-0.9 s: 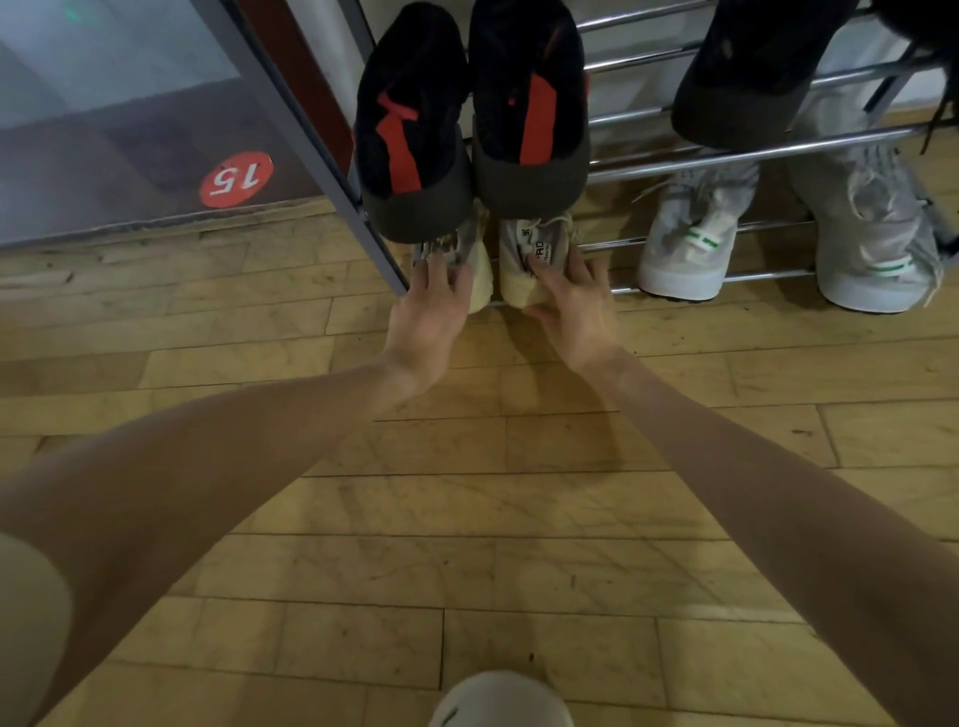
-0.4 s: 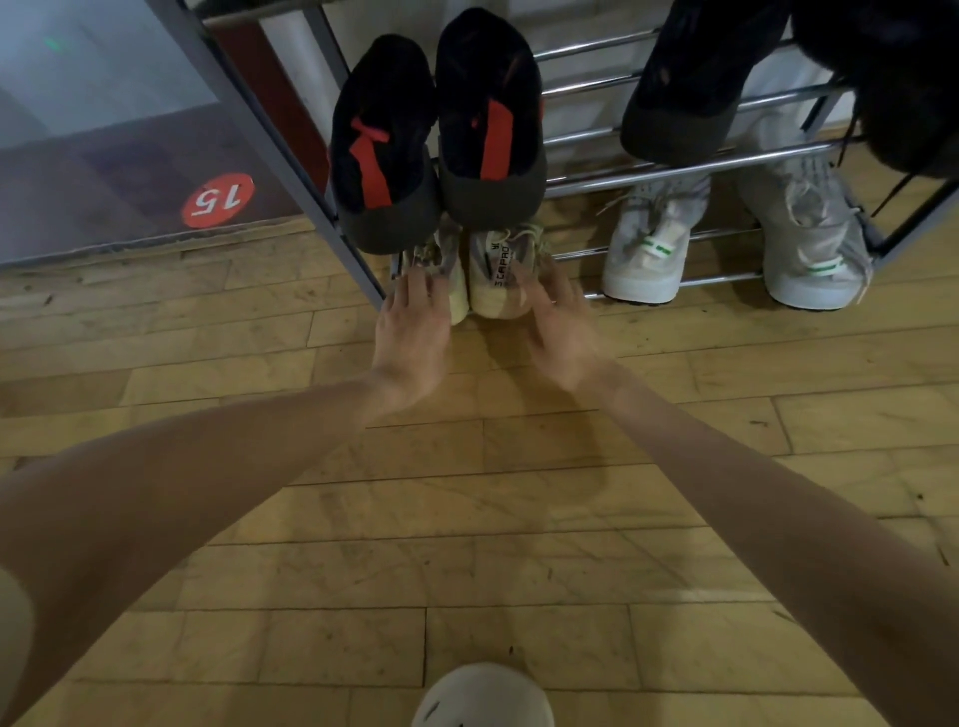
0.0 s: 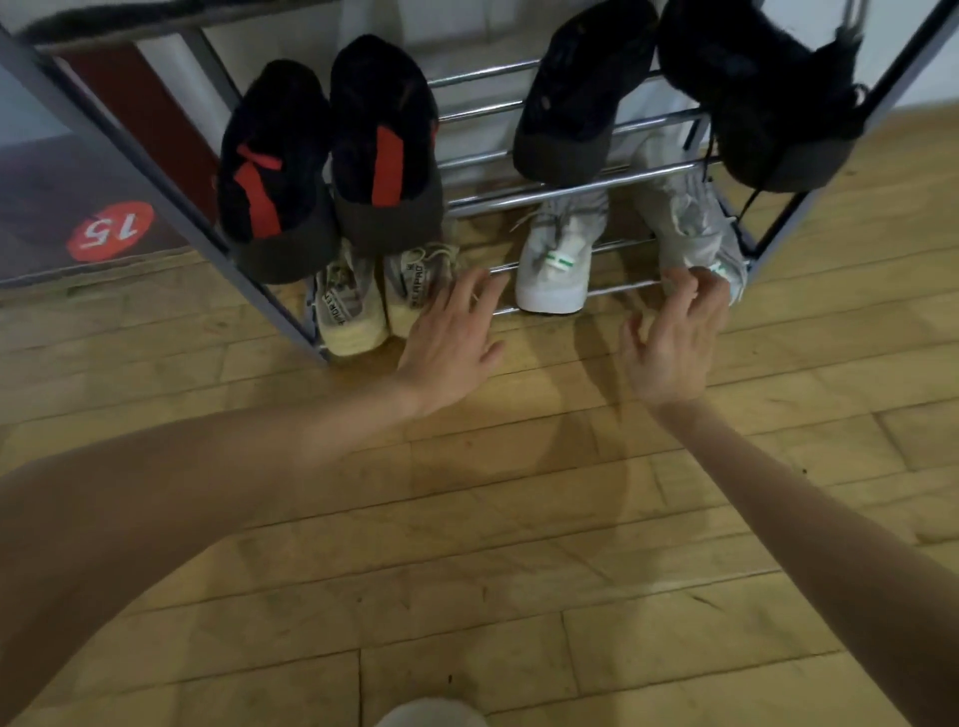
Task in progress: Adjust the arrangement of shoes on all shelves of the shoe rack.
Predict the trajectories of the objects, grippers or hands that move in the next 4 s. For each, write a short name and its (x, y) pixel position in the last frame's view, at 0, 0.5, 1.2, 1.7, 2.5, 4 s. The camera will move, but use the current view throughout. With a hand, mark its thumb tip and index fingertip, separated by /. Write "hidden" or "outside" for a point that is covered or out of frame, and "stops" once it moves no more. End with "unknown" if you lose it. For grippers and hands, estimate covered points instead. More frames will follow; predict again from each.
white sneaker with green stripes: (560, 252) (572, 251) (637, 236) (651, 229) (697, 228) (697, 228)
white sneaker with green stripes: (692, 225) (699, 227) (708, 236) (721, 231) hidden (750, 222)
black shoe with dark sole: (580, 93) (580, 93) (580, 93) (580, 93) (600, 81) (667, 78)
black shoe with dangling laces: (761, 93) (761, 93) (761, 93) (761, 93) (757, 93) (764, 67)
left hand: (504, 341)/(502, 276) (581, 319)/(554, 282) (661, 300)/(649, 271) (650, 301)/(663, 256) (632, 172)/(564, 62) (723, 148)/(703, 105)
right hand: (642, 318)/(668, 273) (695, 294)/(714, 255) (722, 300)/(740, 253) (750, 312)/(762, 246) (727, 170)/(870, 66) (804, 186)/(873, 58)

